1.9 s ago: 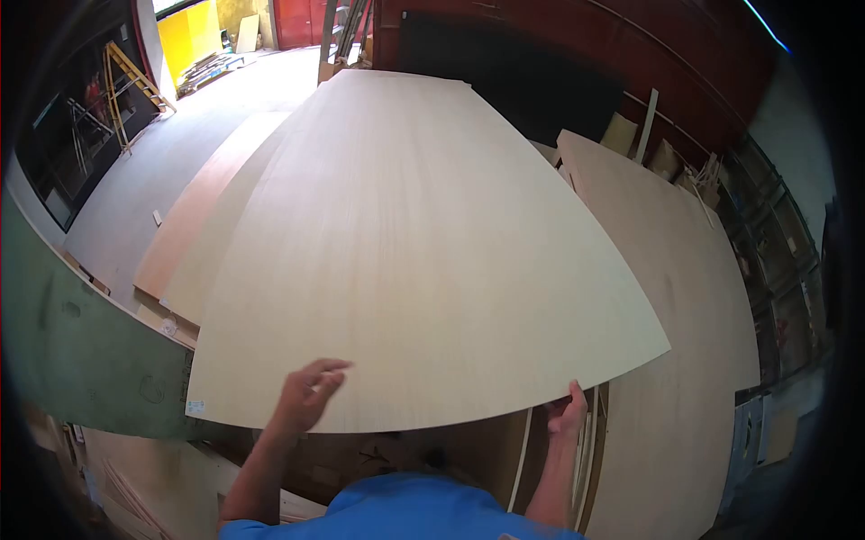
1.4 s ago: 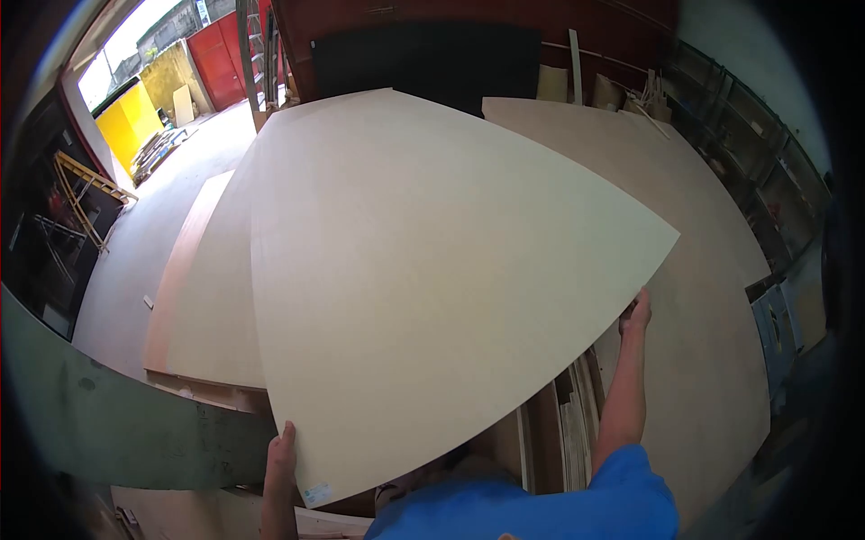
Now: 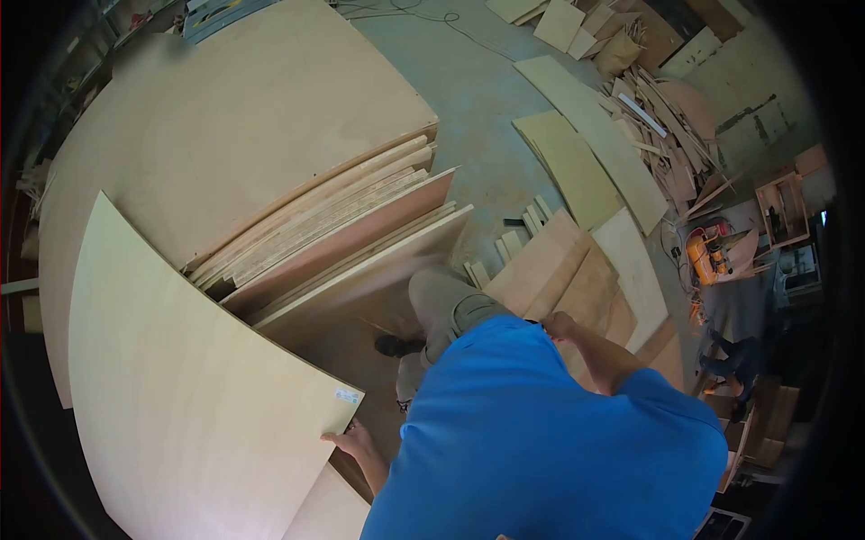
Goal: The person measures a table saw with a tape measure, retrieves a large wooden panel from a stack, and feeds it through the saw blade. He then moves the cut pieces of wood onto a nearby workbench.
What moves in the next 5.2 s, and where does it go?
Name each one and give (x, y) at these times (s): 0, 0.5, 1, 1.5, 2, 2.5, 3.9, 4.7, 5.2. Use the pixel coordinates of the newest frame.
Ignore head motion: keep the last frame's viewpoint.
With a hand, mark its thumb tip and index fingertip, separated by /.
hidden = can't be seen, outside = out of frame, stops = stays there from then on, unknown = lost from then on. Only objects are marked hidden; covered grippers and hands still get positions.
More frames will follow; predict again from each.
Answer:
large pale plywood panel: (169, 412) (167, 399) (143, 336) (174, 270) (171, 290) (162, 279) (351, 44) outside (386, 3)
left hand: (318, 437)/(324, 419) (318, 439)/(326, 422) (315, 368)/(321, 369) (317, 286)/(321, 292) (323, 283)/(326, 279) (321, 283)/(332, 287) (456, 59)/(453, 69) (497, 30)/(496, 39) (500, 29)/(506, 38)
right hand: (540, 322)/(546, 333) (496, 249)/(500, 258) (490, 99)/(494, 103) (381, 79)/(372, 70) (371, 81)/(363, 72) (364, 89)/(338, 88) outside outside/(322, 2) outside/(331, 8)

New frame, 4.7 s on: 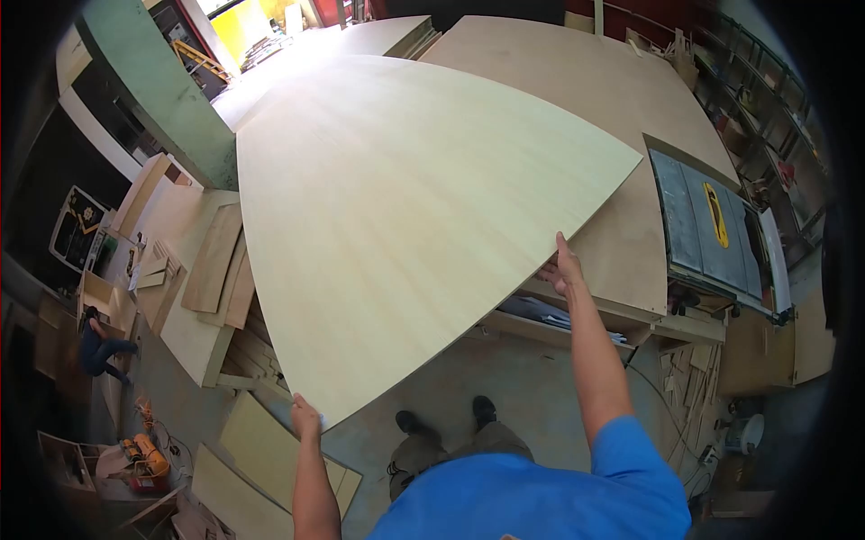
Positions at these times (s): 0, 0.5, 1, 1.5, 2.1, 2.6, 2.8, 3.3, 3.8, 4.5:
large pale plywood panel: (385, 182) (356, 198) (322, 247) (318, 260) (345, 295) (335, 319) (338, 308) (352, 297) (402, 355) (493, 432)
left hand: (294, 393)/(306, 403) (292, 399)/(296, 415) (225, 411)/(229, 418) (186, 353)/(172, 353) (225, 405)/(237, 400) (247, 417)/(263, 427) (230, 395)/(243, 404) (206, 327)/(215, 341) (235, 408)/(253, 411) outside
right hand: (555, 233)/(545, 245) (531, 262)/(529, 258) (423, 428)/(416, 427) (451, 455)/(482, 452) (483, 461)/(493, 472) (436, 485)/(437, 491) (392, 485)/(391, 492) (292, 462)/(296, 458) (392, 530)/(390, 526) outside

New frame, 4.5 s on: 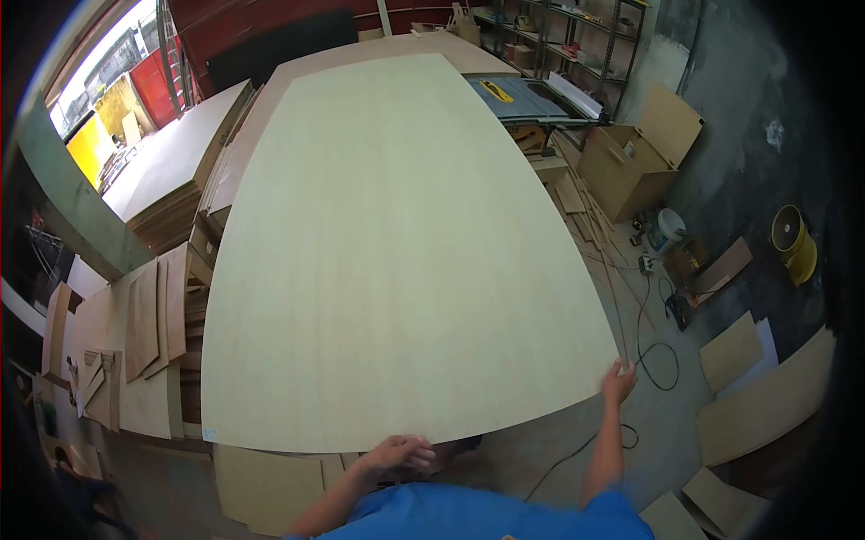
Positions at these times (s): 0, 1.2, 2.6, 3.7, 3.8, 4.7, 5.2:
large pale plywood panel: (385, 223) (435, 319) (593, 356) (669, 441) (673, 443) (693, 471) (687, 468)
left hand: (418, 436)/(426, 446) (266, 452)/(276, 452) (428, 419)/(427, 421) outside outside outside/(577, 530) outside/(561, 532)
right hand: (620, 359)/(633, 362) (388, 476)/(371, 471) (631, 498)/(616, 500) outside unknown

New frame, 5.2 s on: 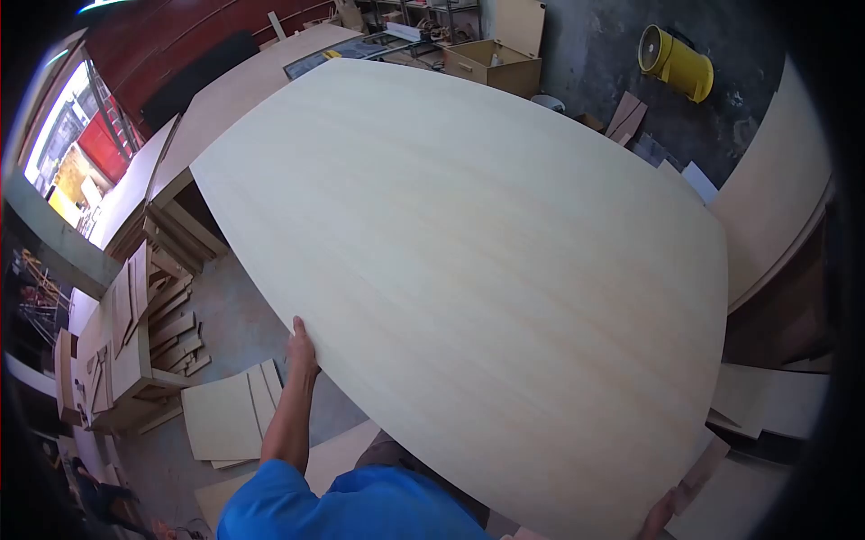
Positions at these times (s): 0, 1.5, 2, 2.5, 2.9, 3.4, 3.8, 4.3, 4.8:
large pale plywood panel: (459, 243) hidden hidden (393, 175) (382, 177) (372, 168) (368, 157) (348, 139) (326, 120)

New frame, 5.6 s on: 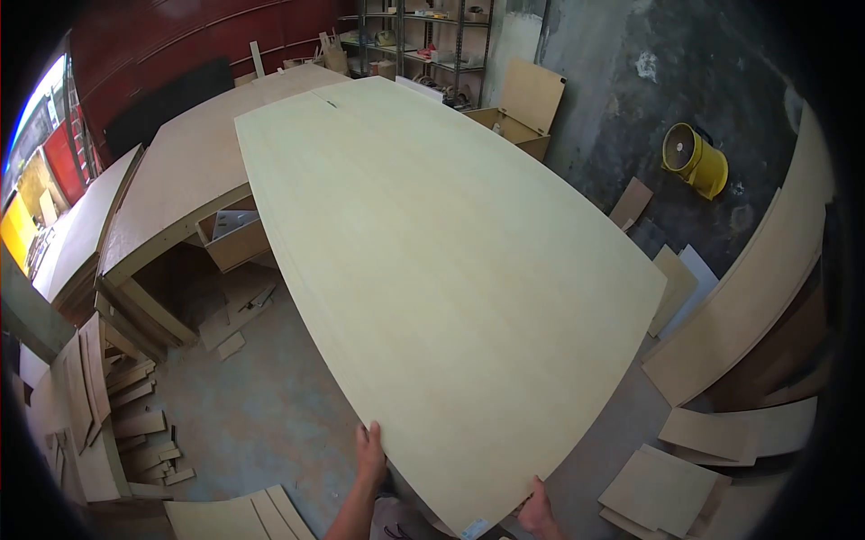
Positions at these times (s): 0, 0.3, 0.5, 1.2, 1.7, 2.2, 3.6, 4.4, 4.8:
large pale plywood panel: (426, 229) (468, 231) (478, 221) (414, 186) (386, 169) (368, 140) (346, 111) (346, 95) (347, 97)
left hand: (374, 424)/(374, 419) (433, 494)/(431, 493) (428, 490)/(427, 491) (379, 417)/(370, 442) (321, 336)/(316, 364) (299, 290)/(305, 303) (266, 203)/(267, 221) (347, 155)/(340, 155) (348, 159)/(341, 162)
right hand: (533, 476)/(512, 478) (547, 469)/(511, 485) (617, 399)/(584, 389) (555, 333)/(544, 334) (495, 264)/(491, 271) (462, 237)/(460, 246) (412, 166)/(408, 175) (432, 126)/(438, 129) (432, 119)/(438, 124)

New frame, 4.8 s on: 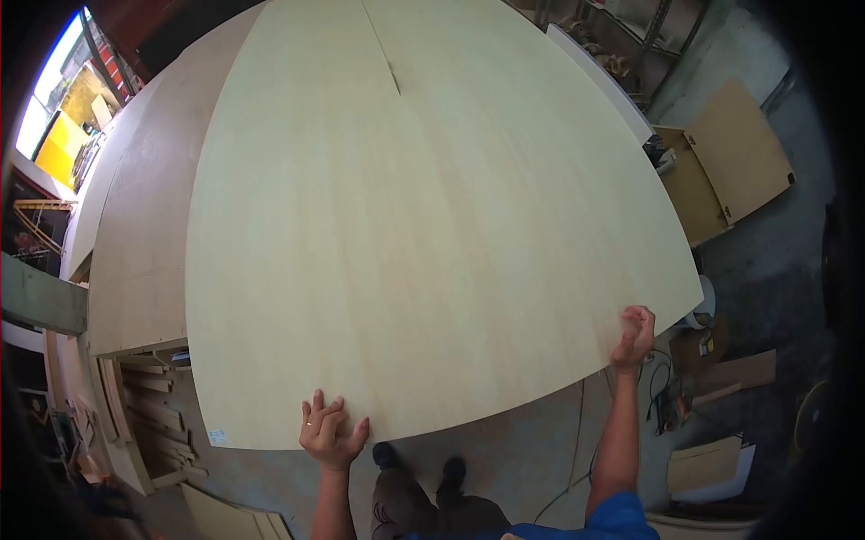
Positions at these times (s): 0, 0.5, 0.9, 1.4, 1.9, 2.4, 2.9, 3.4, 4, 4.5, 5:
large pale plywood panel: (403, 121) (440, 63) (421, 35) (416, 28) (401, 25) (407, 25) outside outside outside outside hidden
narrower cut plywood piece with sticker: hidden hidden hidden hidden hidden hidden (336, 17) outside (267, 55) stops
left hand: (362, 415)/(344, 415) (320, 291)/(317, 301) (307, 200)/(304, 214) (305, 141)/(295, 143) (304, 121)/(301, 132) (305, 102)/(300, 111) (307, 101)/(298, 106) (352, 61)/(335, 75) (362, 65)/(364, 97) (131, 173)/(154, 211) (164, 413)/(178, 422)
right hand: (630, 328)/(632, 308) (598, 219)/(602, 214) (547, 135)/(559, 141) (503, 83)/(520, 91) (490, 68)/(506, 78) (477, 54)/(493, 66) (488, 44)/(500, 64) (536, 50)/(532, 56) (639, 72)/(599, 56) (711, 6)/outside unknown

